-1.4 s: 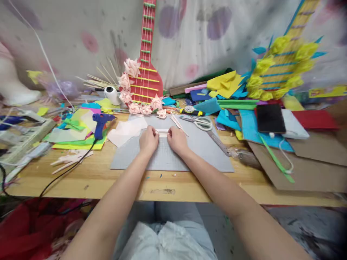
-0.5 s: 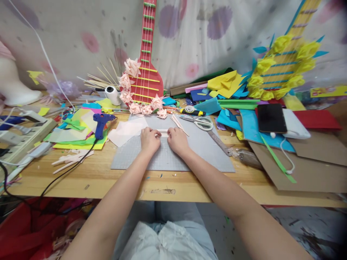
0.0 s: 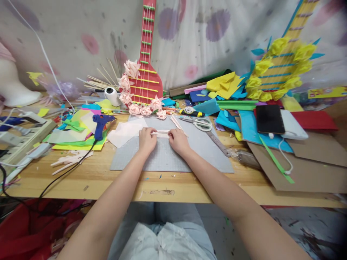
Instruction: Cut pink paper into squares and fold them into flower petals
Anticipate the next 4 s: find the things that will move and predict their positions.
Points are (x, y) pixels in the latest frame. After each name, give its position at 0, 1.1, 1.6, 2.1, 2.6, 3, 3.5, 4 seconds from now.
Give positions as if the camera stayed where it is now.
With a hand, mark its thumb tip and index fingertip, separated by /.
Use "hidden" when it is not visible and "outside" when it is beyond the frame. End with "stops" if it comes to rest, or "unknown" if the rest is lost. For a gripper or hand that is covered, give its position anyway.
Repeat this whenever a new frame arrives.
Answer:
left hand: (152, 135)/(156, 132) (163, 127)/(158, 130) (161, 134)/(160, 131) (161, 135)/(166, 135) (158, 137)/(162, 136) (159, 137)/(159, 138) (154, 132)/(154, 124) (155, 124)/(161, 130)
right hand: (172, 136)/(168, 135) (171, 136)/(171, 131) (171, 136)/(171, 130) (172, 134)/(171, 128) (169, 132)/(168, 134) (169, 135)/(167, 134) (167, 135)/(168, 130) (165, 134)/(168, 128)

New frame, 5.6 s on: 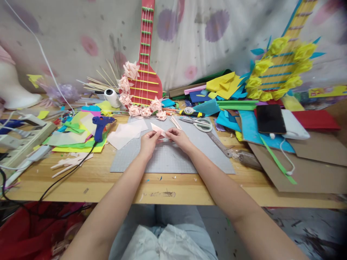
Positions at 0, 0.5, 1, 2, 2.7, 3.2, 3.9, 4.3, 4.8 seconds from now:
left hand: (162, 131)/(161, 134) (158, 131)/(157, 134) (158, 131)/(157, 134) (160, 136)/(161, 136) (158, 137)/(159, 136) (155, 136)/(156, 136) (148, 131)/(146, 128) (158, 135)/(152, 130) (152, 132)/(146, 129)
right hand: (165, 133)/(167, 136) (164, 135)/(167, 137) (165, 132)/(165, 136) (168, 135)/(167, 136) (172, 133)/(171, 135) (173, 133)/(171, 135) (173, 133)/(172, 135) (167, 138)/(169, 136) (171, 136)/(173, 136)

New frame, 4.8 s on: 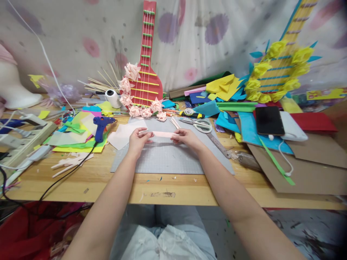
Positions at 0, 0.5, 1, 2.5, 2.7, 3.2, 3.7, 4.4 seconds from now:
folded pink paper strip: (162, 134) (161, 137) (162, 136) (180, 127) (179, 126) (179, 126) stops
pink paper square: (136, 125) (136, 125) (136, 125) (138, 126) (140, 125) (142, 126) (156, 127) (162, 135)
left hand: (152, 133)/(146, 129) (159, 137)/(154, 131) (158, 137)/(152, 131) (141, 136)/(138, 125) (145, 132)/(144, 123) (147, 130)/(145, 123) (155, 127)/(155, 123) (153, 139)/(154, 132)
right hand: (171, 136)/(173, 137) (167, 138)/(169, 140) (170, 135)/(170, 137) (186, 127)/(188, 125) (185, 127)/(186, 125) (184, 127)/(184, 125) (178, 132)/(178, 123) (174, 139)/(170, 135)

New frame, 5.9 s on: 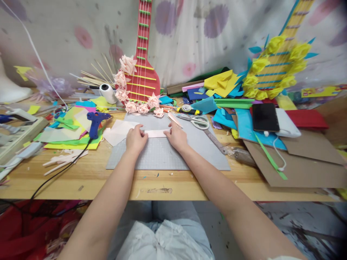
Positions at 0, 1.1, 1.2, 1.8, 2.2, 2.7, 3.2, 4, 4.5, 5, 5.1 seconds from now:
pink paper square: (156, 134) (156, 134) (156, 134) (159, 133) (160, 132) (158, 133) (157, 133) (159, 128) stops
left hand: (146, 134)/(144, 126) (151, 136)/(147, 134) (147, 136)/(147, 135) (153, 134)/(148, 126) (154, 137)/(154, 136) (147, 130)/(150, 127) (151, 134)/(144, 120) (151, 139)/(155, 127) (155, 138)/(153, 128) (156, 138)/(156, 139) (157, 138)/(156, 138)
right hand: (165, 132)/(169, 127) (163, 134)/(166, 130) (168, 134)/(166, 130) (171, 132)/(167, 125) (169, 133)/(167, 121) (170, 130)/(165, 131) (165, 135)/(159, 132) (160, 137)/(158, 131) stops

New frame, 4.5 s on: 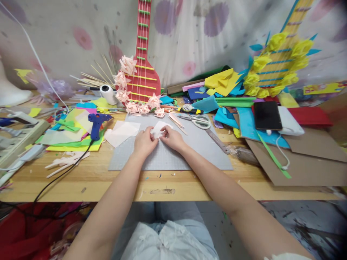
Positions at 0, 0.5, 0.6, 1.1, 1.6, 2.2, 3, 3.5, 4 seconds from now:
left hand: (156, 139)/(154, 129) (158, 138)/(158, 139) (158, 139)/(158, 139) (154, 140)/(158, 138) (154, 140)/(158, 138) (153, 132)/(152, 127) (154, 130)/(152, 123) (156, 136)/(156, 136) (159, 135)/(156, 138)
right hand: (161, 138)/(161, 132) (162, 137)/(160, 133) (162, 137)/(159, 133) (167, 138)/(162, 132) (166, 139)/(161, 132) (170, 137)/(166, 130) (169, 137)/(164, 131) (167, 137)/(162, 133) (164, 137)/(161, 133)

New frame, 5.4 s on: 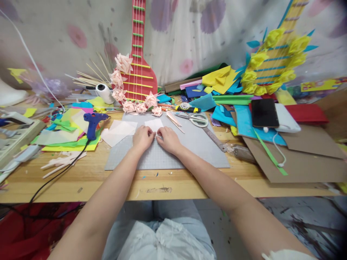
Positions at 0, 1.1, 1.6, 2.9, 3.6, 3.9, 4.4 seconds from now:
left hand: (155, 132)/(152, 135) (155, 137)/(152, 134) (150, 134)/(150, 135) (157, 135)/(153, 129) (150, 131)/(149, 124) (155, 130)/(150, 119) (153, 126)/(149, 120)
right hand: (158, 137)/(158, 135) (158, 137)/(157, 135) (155, 136)/(157, 134) (169, 129)/(167, 126) (171, 129)/(168, 125) (172, 129)/(169, 126) (170, 131)/(167, 124)

